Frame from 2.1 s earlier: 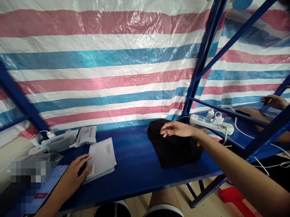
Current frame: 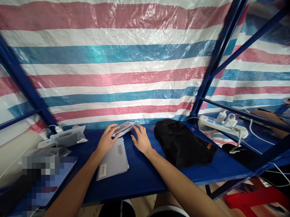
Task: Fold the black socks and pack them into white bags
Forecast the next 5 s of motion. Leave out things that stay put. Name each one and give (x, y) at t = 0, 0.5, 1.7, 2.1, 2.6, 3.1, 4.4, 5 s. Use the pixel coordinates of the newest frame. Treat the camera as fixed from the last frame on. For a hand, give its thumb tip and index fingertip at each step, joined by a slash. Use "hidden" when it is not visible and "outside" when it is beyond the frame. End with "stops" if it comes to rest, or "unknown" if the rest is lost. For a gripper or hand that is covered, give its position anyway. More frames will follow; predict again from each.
white zip bag with logo: (124, 128) (125, 128) (123, 130) (125, 123) (120, 128) (115, 126) (112, 150) (114, 160)
black sock: hidden hidden (129, 130) (129, 126) (132, 127) (129, 126) (125, 131) (118, 131)
left hand: (118, 134)/(121, 129) (117, 135)/(117, 135) (118, 135)/(120, 132) (113, 130)/(115, 126) (112, 130)/(114, 130) (108, 129)/(110, 127) (108, 132)/(108, 132) (120, 137)/(120, 128)
right hand: (133, 136)/(132, 126) (118, 136)/(116, 134) (130, 134)/(129, 124) (127, 129)/(126, 126) (125, 132)/(126, 129) (131, 127)/(128, 125) (127, 132)/(125, 130) (128, 129)/(123, 127)

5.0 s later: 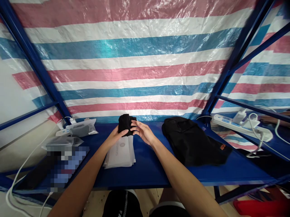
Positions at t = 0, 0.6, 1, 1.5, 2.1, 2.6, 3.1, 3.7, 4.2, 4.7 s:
black sock: (126, 125) (129, 126) (138, 120) (200, 134) (196, 137) (197, 140) stops
frosted white zip bag: (83, 128) (83, 128) (83, 128) (83, 128) (83, 128) (83, 128) (83, 128) (83, 128) (92, 124) (126, 126)
left hand: (128, 131)/(128, 123) (128, 136)/(130, 128) (123, 118)/(123, 115) (183, 114)/(179, 110) (133, 124)/(134, 118) (126, 136)/(126, 131) (128, 140)/(127, 136) (101, 120)/(95, 116) (101, 121)/(103, 121) (116, 128)/(115, 133)
right hand: (136, 123)/(131, 122) (130, 129)/(131, 123) (156, 123)/(159, 116) (217, 149)/(220, 145) (191, 125)/(190, 124) (183, 129)/(182, 128) (158, 132)/(156, 132) (132, 132)/(132, 131) (132, 132)/(132, 131) (138, 128)/(137, 124)

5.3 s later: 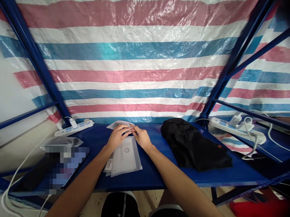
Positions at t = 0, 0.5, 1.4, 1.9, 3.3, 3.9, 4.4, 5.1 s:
frosted white zip bag: (121, 126) (123, 127) (128, 128) (133, 118) (111, 119) (110, 122) (119, 122) (124, 122)
black sock: hidden hidden (130, 128) (135, 120) (142, 121) (132, 130) (128, 135) (130, 132)
left hand: (129, 132)/(132, 129) (129, 132)/(130, 128) (121, 128)/(125, 127) (121, 125)/(122, 120) (104, 121)/(103, 121) (106, 122)/(105, 124) (118, 125)/(116, 122) (120, 124)/(122, 122)
right hand: (132, 132)/(129, 126) (135, 129)/(135, 127) (137, 131)/(132, 127) (136, 126)/(138, 119) (142, 129)/(143, 121) (138, 138)/(133, 125) (134, 140)/(126, 126) (135, 139)/(128, 126)

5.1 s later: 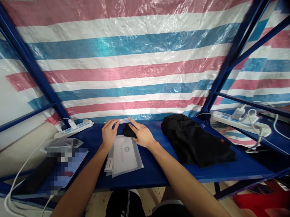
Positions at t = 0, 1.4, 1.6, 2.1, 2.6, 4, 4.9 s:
frosted white zip bag: (122, 121) (115, 125) (119, 136) (125, 154) stops
black sock: (129, 131) (141, 124) (140, 124) (141, 122) (132, 132) (142, 135) (191, 139)
left hand: (119, 123)/(121, 121) (101, 120)/(101, 119) (109, 119)/(110, 119) (129, 131)/(130, 122) (127, 129)/(126, 123) (140, 152)/(145, 156) (225, 196)/(226, 172)
right hand: (135, 137)/(127, 125) (144, 129)/(141, 118) (143, 129)/(142, 119) (141, 123)/(144, 118) (137, 121)/(129, 134) (146, 118)/(144, 122) (195, 124)/(195, 123)

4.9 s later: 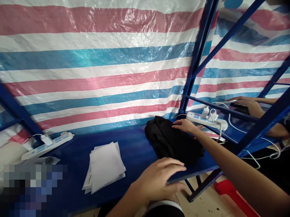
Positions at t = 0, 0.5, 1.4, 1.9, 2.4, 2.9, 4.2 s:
stack of white bags: (90, 178) (103, 170) (109, 164) (114, 150) (111, 151) (113, 150) (111, 139)
frosted white zip bag: (106, 166) (107, 166) (112, 161) (116, 147) (114, 149) (114, 149) (114, 138)
left hand: (189, 192)/(191, 169) (107, 151)/(108, 144) (111, 150)/(108, 147) (110, 139)/(106, 131) (118, 147)/(114, 138) (107, 143)/(100, 135) (106, 136)/(104, 132)
right hand: (173, 126)/(173, 125) (162, 121)/(162, 121) (118, 133)/(120, 138) (122, 135)/(124, 131) (119, 144)/(118, 138) (121, 146)/(121, 142) (119, 133)/(121, 130)

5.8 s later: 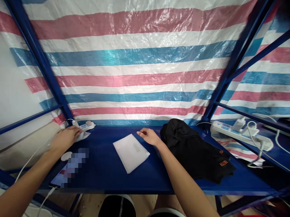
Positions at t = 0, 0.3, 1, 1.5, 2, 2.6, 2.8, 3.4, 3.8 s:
white zip bag with logo: (76, 136) (113, 129) (131, 129) (132, 128) (134, 128) (133, 129) (133, 129) (137, 127) (127, 123)
black sock: hidden hidden hidden hidden hidden (138, 130) (140, 134) (142, 130) (146, 124)
left hand: (80, 132)/(81, 132) (125, 126)/(126, 127) (123, 132)/(124, 127) (127, 130)/(129, 130) (125, 129)/(128, 129) (129, 132)/(134, 131) (131, 134)/(136, 133) (129, 128)/(131, 127) (121, 124)/(120, 124)
right hand: (137, 133)/(140, 136) (139, 132)/(137, 126) (145, 129)/(143, 129) (136, 132)/(134, 126) (142, 129)/(139, 129) (137, 135)/(136, 125) (137, 139)/(136, 127) (138, 130)/(137, 129) (147, 124)/(145, 122)

